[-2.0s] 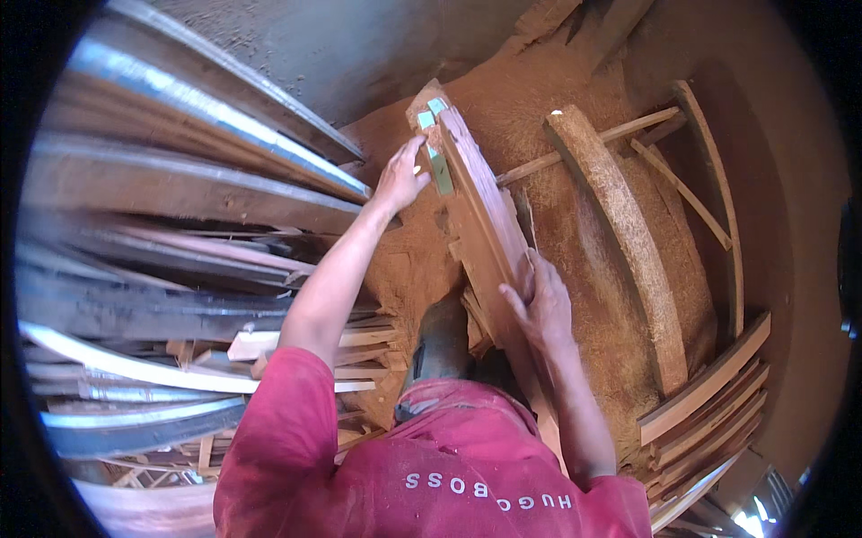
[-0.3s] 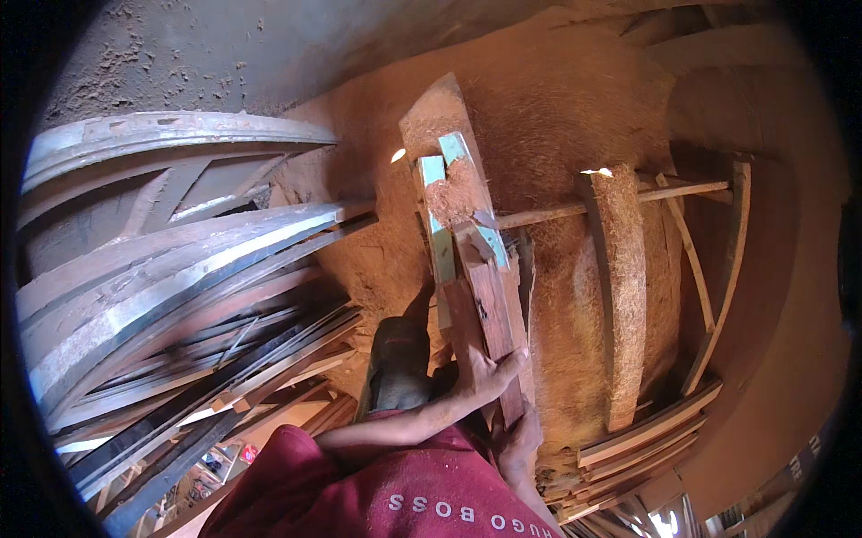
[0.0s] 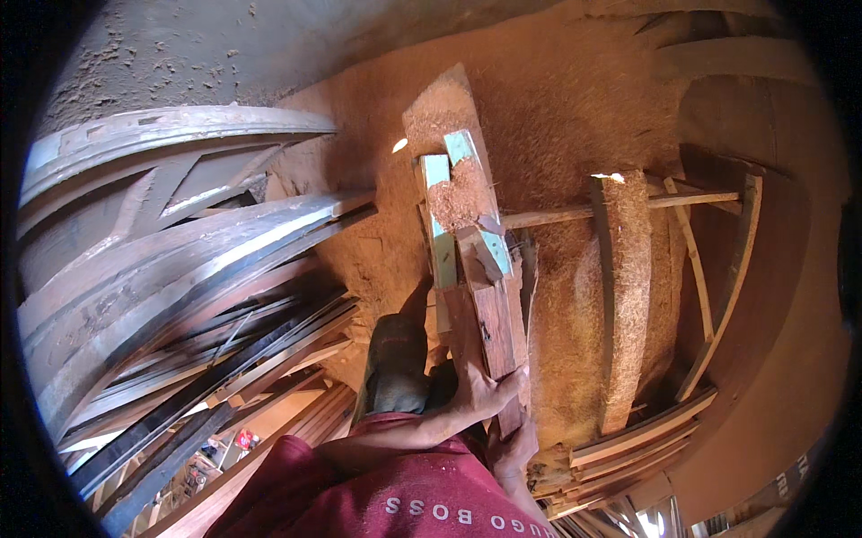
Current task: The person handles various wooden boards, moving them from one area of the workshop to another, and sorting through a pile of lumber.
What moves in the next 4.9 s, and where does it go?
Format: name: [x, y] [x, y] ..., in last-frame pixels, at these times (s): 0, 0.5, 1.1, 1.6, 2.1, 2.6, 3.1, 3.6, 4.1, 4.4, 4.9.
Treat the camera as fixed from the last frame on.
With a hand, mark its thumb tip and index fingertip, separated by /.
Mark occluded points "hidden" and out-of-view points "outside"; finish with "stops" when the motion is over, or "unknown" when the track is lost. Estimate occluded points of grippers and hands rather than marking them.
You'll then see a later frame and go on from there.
wide glued panel with pale center stripe: [490, 330] [485, 326] [484, 349] [489, 390] [501, 421] [500, 419] [475, 456] [478, 508] [487, 518] [497, 521] [504, 527]
left hand: [518, 367]/[495, 330] [516, 373]/[495, 335] [509, 332]/[479, 295] [551, 267]/[530, 215] [584, 376]/[556, 354] [556, 330]/[524, 327] [502, 318]/[466, 283] [542, 450]/[531, 420] [575, 476]/[570, 454] [580, 488]/[580, 471] [578, 500]/[583, 487]
right hand: [496, 423]/[520, 406] [495, 420]/[519, 408] [485, 415]/[517, 398] [573, 459]/[560, 448] [512, 430]/[493, 430] [506, 439]/[498, 435] [505, 498]/[497, 489] [482, 537]/[479, 527] outside/[460, 535] outside outside

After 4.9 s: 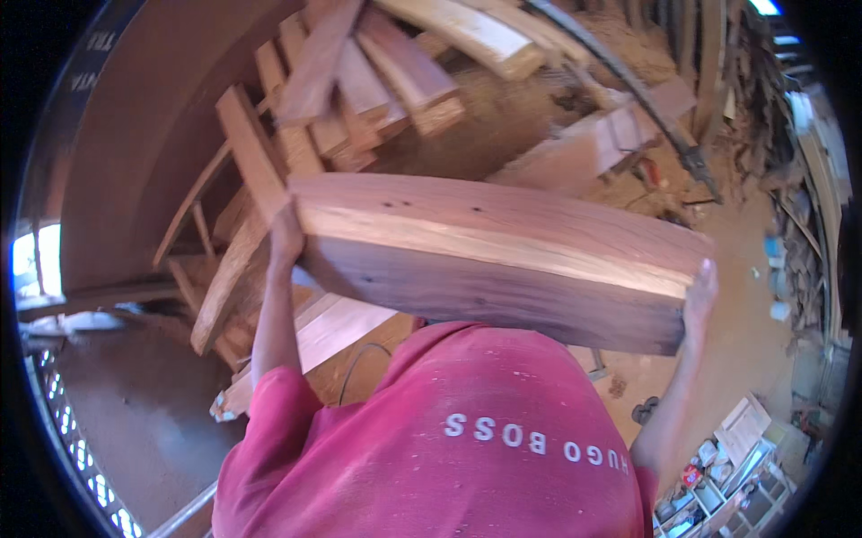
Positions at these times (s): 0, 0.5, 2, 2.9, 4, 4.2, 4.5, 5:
wide glued panel with pale center stripe: [496, 253] [598, 212] [649, 120] [662, 121] [658, 126] [657, 128] [658, 115] [646, 74]
left hand: [288, 203]/[292, 199] [339, 187]/[340, 194] [532, 179]/[525, 200] [576, 188]/[558, 202] [565, 197]/[552, 216] [560, 200]/[553, 226] [558, 185]/[548, 209] [526, 161]/[506, 167]
right hand: [703, 261]/[698, 256] [732, 191]/[726, 189] [684, 64]/[681, 68] [690, 66]/[688, 70] [689, 65]/[688, 73] [691, 65]/[691, 78] [694, 55]/[695, 71] [698, 36]/[689, 38]

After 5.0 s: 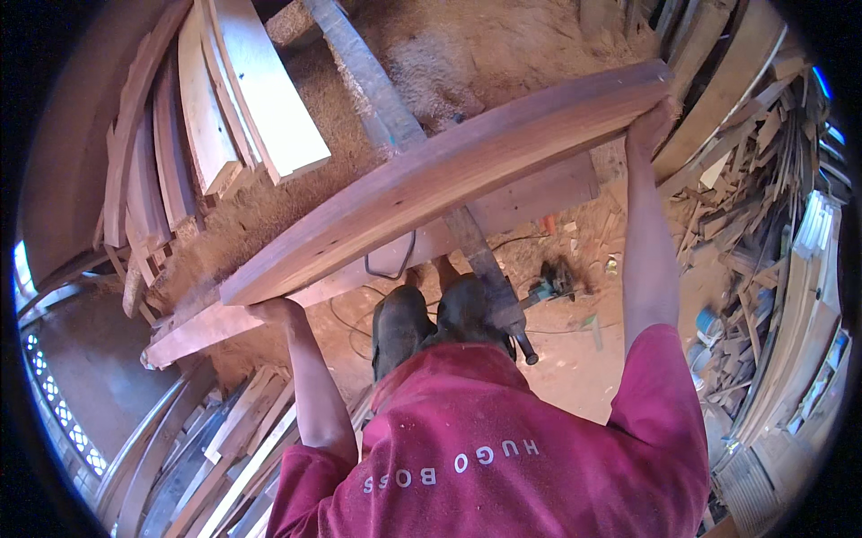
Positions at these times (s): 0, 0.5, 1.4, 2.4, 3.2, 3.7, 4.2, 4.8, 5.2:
wide glued panel with pale center stripe: [444, 175] [448, 211] [460, 227] [470, 241] [478, 257] [443, 264] [434, 271] stops
bent metal rod clamp: [391, 256] [391, 256] [391, 256] [391, 256] [391, 256] [391, 256] [322, 239] [274, 278] [280, 283]
left hand: [243, 291]/[243, 280] [240, 311]/[265, 300] [267, 289]/[282, 297] [307, 308]/[318, 300] [316, 312]/[329, 305] [312, 318]/[326, 309] [296, 315]/[309, 306] [263, 317]/[261, 305] [258, 356]/[267, 356]
right hand: [664, 95]/[650, 88] [660, 122]/[654, 117] [666, 138]/[654, 140] [622, 123]/[625, 124] [638, 138]/[635, 139] [406, 195]/[393, 185] [331, 219]/[321, 214] [276, 273]/[284, 270] [287, 269]/[295, 267]

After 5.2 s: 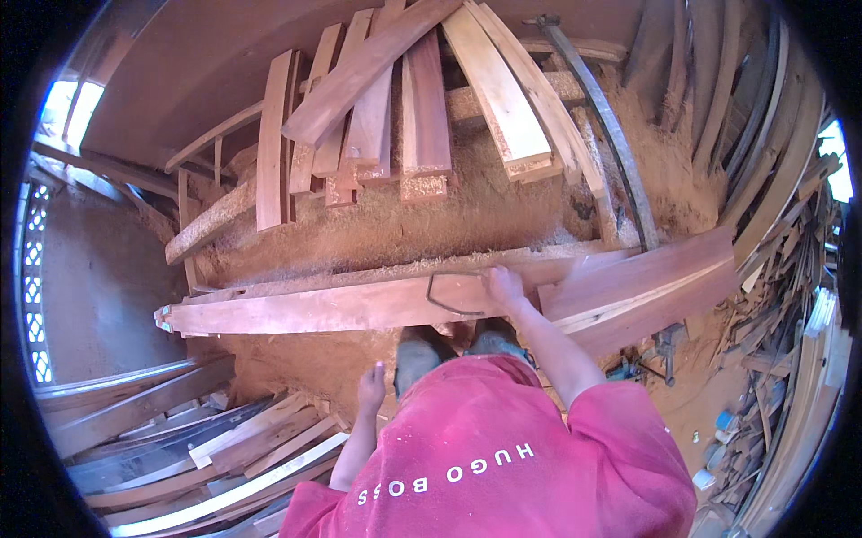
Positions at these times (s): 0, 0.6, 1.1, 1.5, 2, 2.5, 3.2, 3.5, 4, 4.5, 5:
narrow tan plank with sawdust patch: [312, 108] [312, 108] [312, 108] [312, 108] [301, 115] [294, 122] [296, 112] stops
stacked pair of tan boards: [275, 139] [275, 139] [275, 139] [275, 139] [275, 139] [275, 139] [255, 148] [258, 153] [242, 153] stops
smooth reddish-brown board: [366, 67] [366, 67] [366, 67] [366, 67] [366, 67] [366, 67] [366, 67] [366, 67] [366, 67] [348, 70] [339, 102]
left hand: [380, 365]/[383, 371] [296, 327]/[302, 330] [310, 224]/[313, 220] [317, 193]/[329, 205] [295, 196]/[309, 196] [312, 197]/[326, 199] [230, 224]/[251, 231] [258, 240]/[272, 237] [267, 264]/[283, 263] [335, 102]/[323, 96] [320, 166]/[319, 173]
right hand: [485, 278]/[489, 280] [487, 290]/[494, 284] [430, 325]/[439, 317] [432, 314]/[439, 305] [438, 295]/[443, 287] [434, 297]/[437, 292] [429, 306]/[433, 301] [429, 305]/[431, 298] [426, 302]/[430, 297] [413, 298]/[418, 292] [422, 302]/[427, 296]

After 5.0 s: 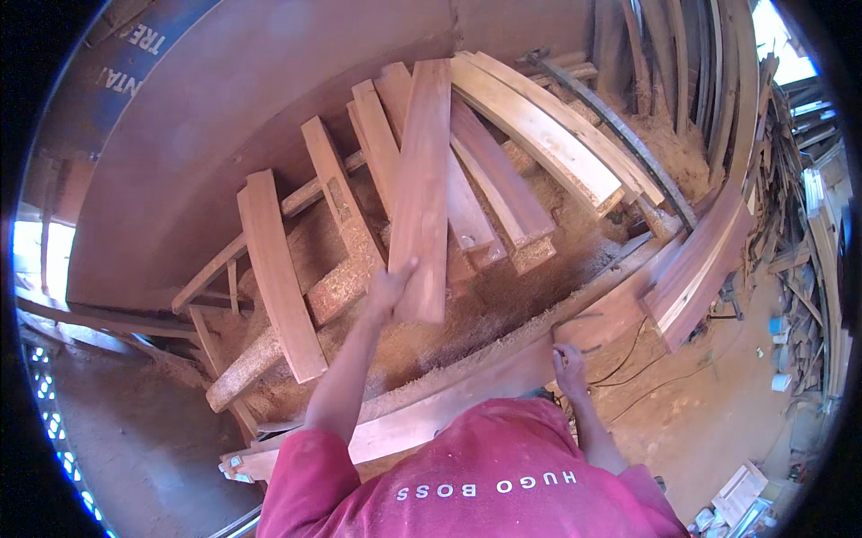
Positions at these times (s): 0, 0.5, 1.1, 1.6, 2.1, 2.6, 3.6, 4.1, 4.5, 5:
smooth reddish-brown board: [423, 188] [364, 292] [316, 264] [307, 247] stops
pinkish-red plank: [455, 188] [455, 188] [455, 188] [455, 188] [433, 159] [372, 183] [348, 189] stops
narrow light tan plank: [381, 151] [381, 151] [381, 151] [381, 151] [381, 151] [381, 151] [386, 185] stops
dark board with pale edge: [501, 172] [501, 172] [501, 172] [501, 172] [501, 172] [501, 172] [501, 172] [501, 172] [473, 158] [485, 151]
left hand: [413, 265]/[401, 273] [402, 388]/[394, 384] [327, 318]/[323, 325] [415, 261]/[388, 250] [475, 245]/[471, 223] [376, 264]/[360, 251] [314, 292]/[330, 289] [387, 281]/[361, 263] [394, 290]/[366, 275] [381, 310]/[361, 296]
right hand: [554, 354]/[554, 346] [549, 351]/[549, 345] [548, 348]/[548, 341] [528, 306]/[527, 299] [481, 255]/[480, 259] [390, 315]/[397, 290] [375, 307]/[384, 278] [507, 255]/[532, 235] [505, 244]/[533, 206] [555, 220]/[569, 224]

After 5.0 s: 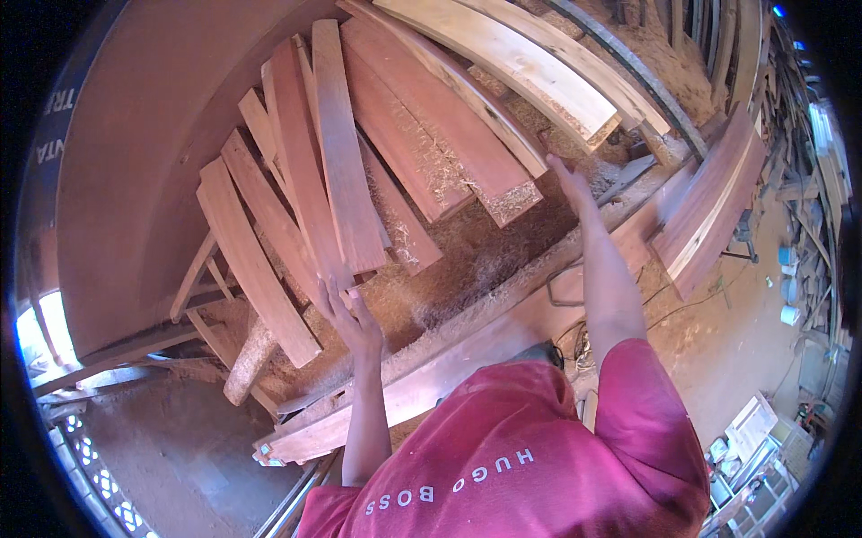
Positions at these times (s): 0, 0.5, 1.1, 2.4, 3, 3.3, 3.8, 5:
dark board with pale edge: [451, 83] [451, 83] [471, 91] [510, 241] [540, 255] [551, 232] [565, 255] [432, 367]
left hand: [353, 294]/[331, 279] [372, 290]/[349, 272] [390, 310]/[367, 292] [446, 344]/[430, 318] [435, 372]/[427, 348] [462, 349]/[460, 326] [548, 199]/[530, 196] [446, 390]/[435, 403]
right hand: [548, 157]/[566, 158] [527, 195]/[519, 196] [526, 176]/[560, 162] [588, 357]/[543, 345] [570, 366]/[567, 356] [568, 365]/[575, 349] [625, 400]/[644, 369] [554, 298]/[537, 286]

